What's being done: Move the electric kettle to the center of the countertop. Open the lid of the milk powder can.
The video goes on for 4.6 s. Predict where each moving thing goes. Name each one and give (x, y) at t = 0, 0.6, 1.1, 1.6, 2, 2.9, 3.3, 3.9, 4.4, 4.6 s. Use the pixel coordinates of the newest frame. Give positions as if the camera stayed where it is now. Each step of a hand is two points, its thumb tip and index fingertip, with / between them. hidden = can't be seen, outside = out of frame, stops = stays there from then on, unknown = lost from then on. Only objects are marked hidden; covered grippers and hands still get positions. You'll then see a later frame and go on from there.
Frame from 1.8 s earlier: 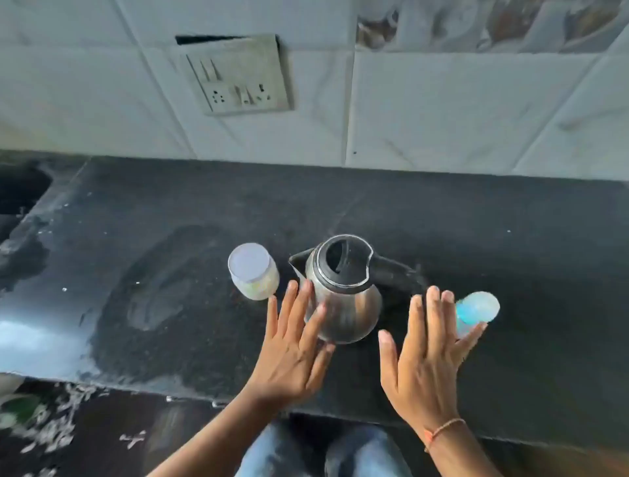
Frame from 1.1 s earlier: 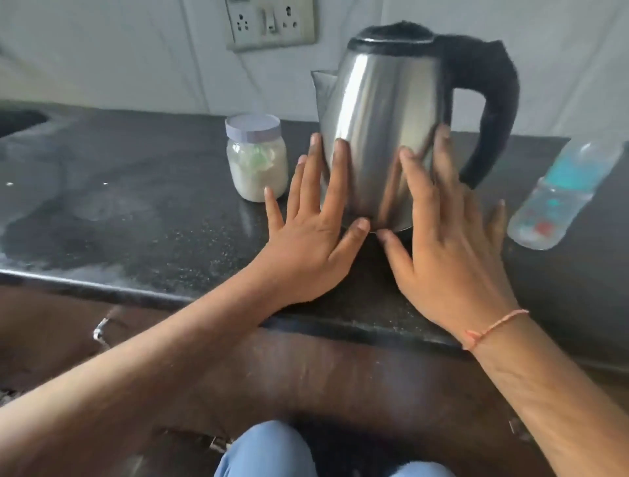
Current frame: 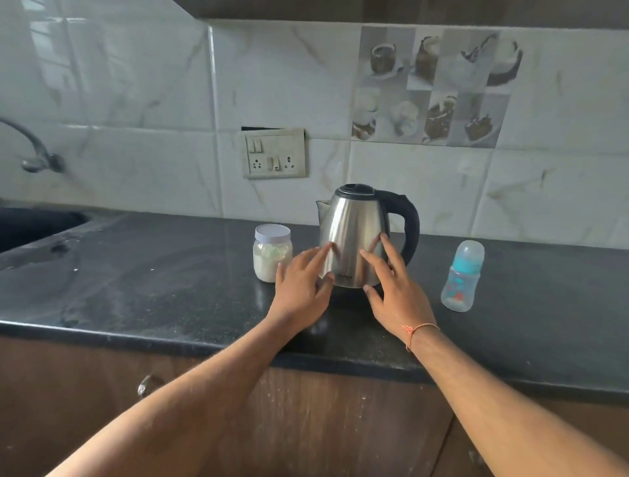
clear milk powder jar: (271, 257) (274, 258) (330, 294) (341, 292) stops
lavender jar lid: (272, 232) (273, 234) (333, 264) (344, 266) (336, 264) (346, 264) stops
light green scoop: (274, 252) (276, 254) (330, 290) (342, 293) stops
left hand: (328, 271)/(327, 238) (296, 263)/(274, 254) (346, 314)/(339, 286) (369, 327)/(354, 284) (365, 323)/(344, 291) stops
right hand: (366, 287)/(365, 248) (372, 281)/(376, 251) (374, 279)/(380, 259) (335, 256)/(346, 254) (316, 271)/(341, 263) (323, 278)/(326, 249) (331, 282)/(327, 252) (357, 281)/(328, 262) (331, 279)/(325, 246) (342, 279)/(320, 254)

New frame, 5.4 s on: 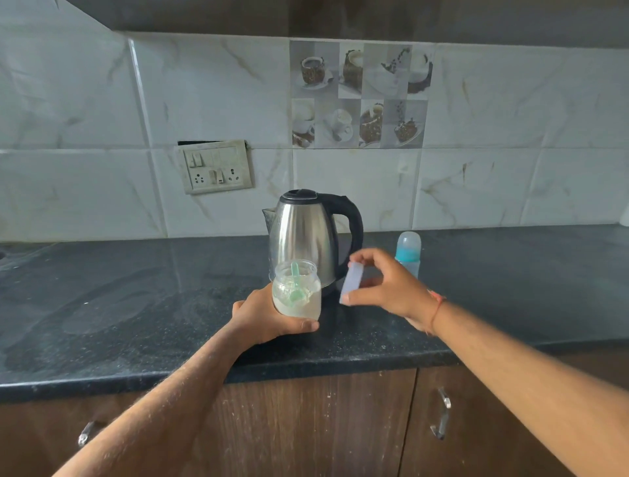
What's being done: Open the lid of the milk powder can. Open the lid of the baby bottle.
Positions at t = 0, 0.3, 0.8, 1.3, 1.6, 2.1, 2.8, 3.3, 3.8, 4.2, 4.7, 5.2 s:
clear milk powder jar: (297, 293) (297, 294) (297, 292) (296, 292) (296, 293) (256, 293) (222, 296) stops
lavender jar lid: (352, 281) (400, 318) (449, 295) stops
patterned baby bottle: (409, 269) (409, 269) (409, 269) (404, 281) (360, 298) (347, 303) (349, 303) (341, 299) (324, 299) (320, 302) (322, 300) (330, 299)
clear bottle cap: (409, 242) (409, 242) (409, 242) (403, 244) (359, 255) (340, 260) (336, 261) (332, 262) (326, 261) (323, 261) (358, 216) (404, 272)
teal nipple ring: (407, 255) (407, 255) (407, 255) (402, 257) (358, 269) (340, 275) (335, 276) (331, 277) (325, 275) stops
light green scoop: (296, 281) (297, 283) (296, 282) (296, 282) (295, 283) (254, 282) (221, 281) stops
left hand: (319, 320)/(300, 289) (319, 320)/(300, 291) (319, 321)/(300, 292) (320, 319)/(300, 291) (321, 321)/(295, 279) (272, 325)/(256, 293) (240, 269)/(209, 227) (345, 304)/(312, 263) (342, 314)/(334, 298) (337, 324)/(329, 300) (338, 324)/(330, 302) (341, 327)/(330, 304)
right hand: (342, 300)/(350, 262) (391, 331)/(404, 294) (435, 306)/(457, 275) (382, 278)/(400, 267) (340, 295)/(358, 277) (323, 302)/(338, 283) (319, 307)/(335, 286) (320, 316)/(334, 280) (324, 282)/(335, 264) (321, 271)/(330, 257) (355, 221)/(358, 211) (402, 278)/(404, 260)

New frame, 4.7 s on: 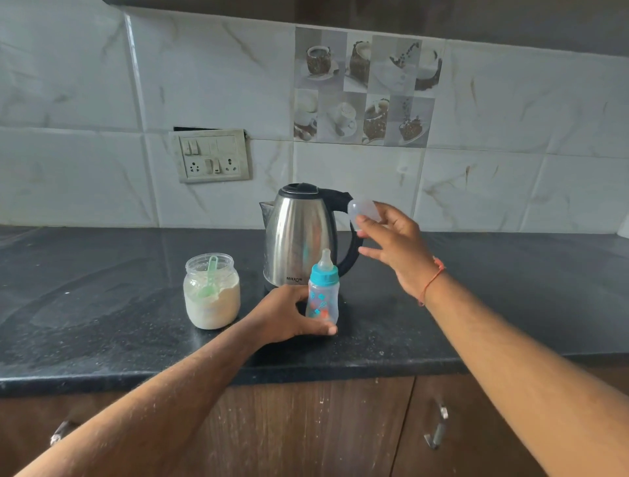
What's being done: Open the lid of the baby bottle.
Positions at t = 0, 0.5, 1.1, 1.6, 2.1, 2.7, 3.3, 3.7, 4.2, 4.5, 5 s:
clear bottle cap: (363, 213) (406, 275) stops
left hand: (334, 327)/(327, 303) (338, 330)/(327, 305) (338, 329)/(327, 304) (332, 328)/(326, 309) (330, 326)/(327, 310) (337, 324)/(329, 307) (331, 319)/(325, 289) (328, 316)/(319, 285) stops
right hand: (358, 219)/(361, 209) (401, 281)/(405, 262) (370, 269)/(374, 243) (314, 276)/(325, 259) (322, 276)/(315, 260) (323, 273)/(330, 252) (322, 275)/(332, 244) (325, 274)/(331, 247) (328, 273)/(333, 247) (331, 271)/(335, 247) (323, 276)/(334, 248)

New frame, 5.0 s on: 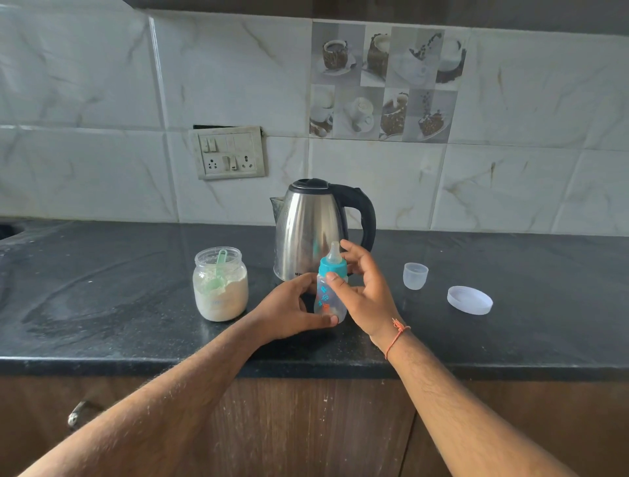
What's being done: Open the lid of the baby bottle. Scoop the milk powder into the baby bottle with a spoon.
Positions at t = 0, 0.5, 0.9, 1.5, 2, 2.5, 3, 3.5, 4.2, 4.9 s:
teal nipple ring: (333, 266) (333, 265) (333, 265) (363, 250) (429, 247) (419, 259) (415, 264) stops
left hand: (335, 314)/(328, 284) (336, 313)/(327, 283) (336, 315)/(327, 283) (336, 315)/(328, 279) (337, 317)/(329, 285) (337, 316)/(330, 283) (337, 317)/(330, 283) (337, 316)/(329, 281) (327, 308)/(311, 272) (257, 302)/(230, 270)
right hand: (330, 272)/(342, 245) (338, 268)/(347, 242) (331, 270)/(344, 243) (359, 262)/(368, 251) (420, 247)/(430, 233) (408, 265)/(418, 245) (404, 273)/(415, 249) (376, 283)/(380, 257) (342, 290)/(358, 262) (291, 257)/(285, 245)

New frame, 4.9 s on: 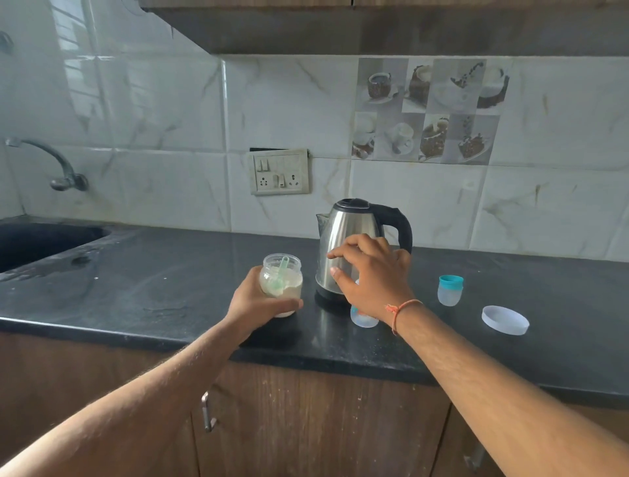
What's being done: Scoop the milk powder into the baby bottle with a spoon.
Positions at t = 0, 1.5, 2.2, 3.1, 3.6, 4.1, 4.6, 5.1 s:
clear milk powder jar: (281, 284) (315, 283) stops
light green scoop: (280, 272) (312, 272) (319, 279) (320, 266) (334, 254) (380, 262) (376, 272) (371, 273)
left hand: (302, 305)/(280, 276) (331, 311)/(315, 262) stops
right hand: (334, 267)/(329, 257) (319, 264)/(327, 265) (321, 264)/(325, 266) (327, 247)/(331, 261) (351, 241)/(349, 256) (396, 249)/(394, 264) (384, 260)/(387, 267) (382, 266)/(384, 271)

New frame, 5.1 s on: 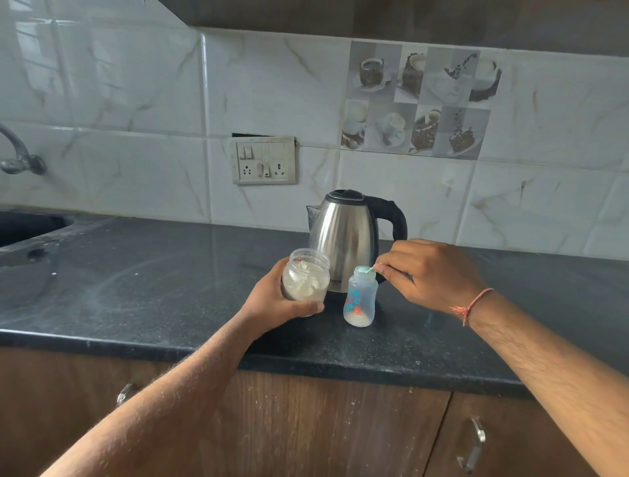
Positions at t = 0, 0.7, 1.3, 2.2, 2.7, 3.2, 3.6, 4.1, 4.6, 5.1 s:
light green scoop: (369, 269) (374, 253) (313, 263) (311, 265) (330, 247) (378, 256) (372, 269) (369, 269) (340, 244) (313, 271)
right hand: (382, 262)/(382, 267) (393, 235)/(391, 252) (319, 247)/(319, 250) (320, 245)/(321, 260) (351, 235)/(346, 250) (396, 239)/(393, 254) (382, 257)/(383, 264) (381, 258)/(383, 265) (360, 227)/(355, 242) (356, 239)/(355, 230)

